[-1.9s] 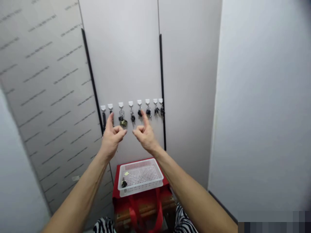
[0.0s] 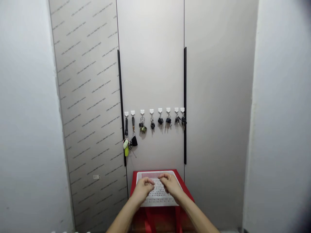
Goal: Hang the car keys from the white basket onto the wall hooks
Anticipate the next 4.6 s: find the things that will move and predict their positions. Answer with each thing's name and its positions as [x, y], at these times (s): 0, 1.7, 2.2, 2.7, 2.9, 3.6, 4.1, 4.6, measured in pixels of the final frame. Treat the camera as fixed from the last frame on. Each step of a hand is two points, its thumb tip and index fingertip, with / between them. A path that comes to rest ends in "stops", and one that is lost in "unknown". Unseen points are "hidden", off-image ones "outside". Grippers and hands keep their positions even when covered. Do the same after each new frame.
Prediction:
lanyard keychain with neon green fob: [126, 139] [121, 128] [115, 125] [123, 121] [122, 125] [135, 134] [147, 163] [148, 178]
black car fob with leather strap: [134, 133] [122, 110] [121, 106] [124, 108] [131, 113] [144, 121] [154, 128] [163, 146]
bunch of brass keys: [142, 126] [142, 126] [142, 126] [145, 121] [144, 116] [143, 115] [153, 146] hidden
small black-headed key set: [153, 125] [153, 168] hidden hidden hidden hidden [157, 170] [157, 170]
left hand: [154, 186]/[153, 183] [126, 114]/[125, 112] [124, 110]/[125, 111] [125, 103]/[126, 102] [131, 109]/[133, 107] [143, 120]/[142, 119] [154, 145]/[154, 145] [160, 163]/[161, 163]
right hand: [161, 178]/[158, 178] [157, 167]/[157, 170] [145, 132]/[145, 131] [145, 114]/[144, 116] [144, 108]/[144, 110] [143, 107]/[142, 106] [151, 135]/[150, 135] [169, 128]/[169, 125]

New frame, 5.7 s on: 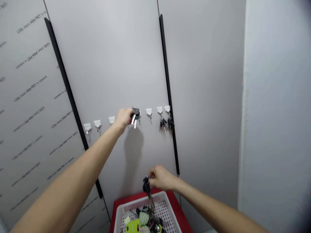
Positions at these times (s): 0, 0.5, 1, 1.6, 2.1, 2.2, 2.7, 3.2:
lanyard keychain with neon green fob: [135, 224] [135, 224] [135, 224] [135, 224] [135, 224] [135, 224] [135, 224] [136, 232]
keys with large black fob: [171, 123] [171, 123] [170, 109] [162, 145] hidden hidden hidden hidden
left hand: [134, 116]/[135, 118] [138, 222]/[141, 217] [137, 223]/[138, 225] [135, 223]/[136, 225] [126, 190]/[128, 201] [119, 164]/[125, 180] [117, 151]/[122, 171] [132, 231]/[132, 222]
right hand: [152, 179]/[149, 179] [161, 128]/[165, 121] [168, 111]/[168, 111] [164, 152]/[160, 152] [149, 177]/[150, 192] [146, 157]/[146, 175] [139, 145]/[138, 164] [140, 223]/[139, 216]

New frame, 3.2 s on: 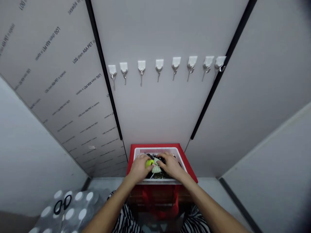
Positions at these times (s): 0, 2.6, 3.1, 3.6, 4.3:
lanyard keychain with neon green fob: [153, 165] [146, 155] [146, 152] [149, 140] [151, 140]
left hand: [152, 164]/[151, 159] [147, 138]/[145, 141] [142, 141]/[141, 147] unknown
right hand: [159, 161]/[157, 157] [161, 160]/[157, 146] [151, 151]/[147, 152] [156, 131]/[154, 136] [159, 134]/[158, 133]

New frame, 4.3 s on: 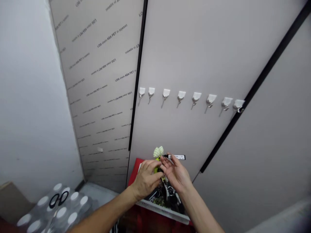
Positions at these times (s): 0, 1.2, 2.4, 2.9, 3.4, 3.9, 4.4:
lanyard keychain with neon green fob: [160, 159] [156, 177] [135, 132] [136, 127] stops
black car fob with leather strap: hidden hidden hidden [149, 185] [156, 185] [154, 184] [160, 182]
left hand: [158, 178]/[164, 175] [159, 165]/[158, 159] [139, 111]/[140, 111] [148, 164]/[150, 159] [153, 193]/[156, 184] [154, 182]/[156, 175] [158, 191]/[163, 180]
right hand: [170, 155]/[169, 154] [152, 148]/[153, 156] [137, 101]/[138, 105] [158, 161]/[156, 160] [163, 195]/[161, 184] [158, 188]/[156, 182] [162, 169]/[160, 167]

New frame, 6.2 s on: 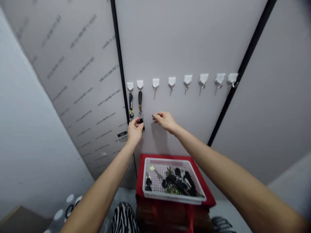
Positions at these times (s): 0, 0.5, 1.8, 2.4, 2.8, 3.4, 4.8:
black keys with metal clip: hidden [172, 179] [172, 176] [174, 174] [169, 175] [172, 174] [169, 162]
left hand: [143, 125]/[142, 120] [170, 185]/[172, 174] [172, 182]/[172, 171] [171, 172]/[170, 174] [167, 167]/[167, 168] [175, 179]/[174, 178] [169, 165]/[161, 161]
right hand: [153, 117]/[152, 120] [178, 180]/[175, 177] [175, 172]/[179, 177] [177, 167]/[180, 174] [172, 171]/[175, 170] [174, 171]/[174, 166] [175, 159]/[179, 156]

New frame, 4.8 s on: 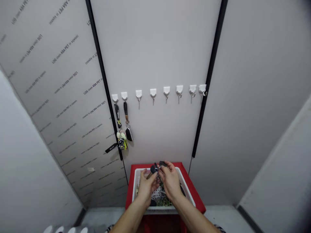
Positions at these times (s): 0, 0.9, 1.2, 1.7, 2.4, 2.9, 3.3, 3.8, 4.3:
bunch of brass keys: [164, 202] [164, 202] [164, 202] [164, 202] [163, 194] [162, 188] [160, 175] [156, 150] [153, 111]
black keys with metal clip: [157, 170] [144, 145] [138, 114] [141, 121] stops
left hand: [156, 173]/[149, 170] [140, 130]/[140, 125] [134, 105]/[135, 102] [141, 134]/[142, 129] [162, 204]/[159, 198] [157, 191]/[157, 191] [154, 168]/[155, 167] [155, 142]/[156, 144] [151, 101]/[152, 103]
right hand: [161, 166]/[165, 162] [143, 135]/[142, 136] [138, 103]/[138, 105] [150, 128]/[148, 127] [165, 202]/[162, 194] [164, 178]/[166, 181] [160, 162]/[163, 165] [157, 138]/[159, 140] [156, 99]/[156, 99]

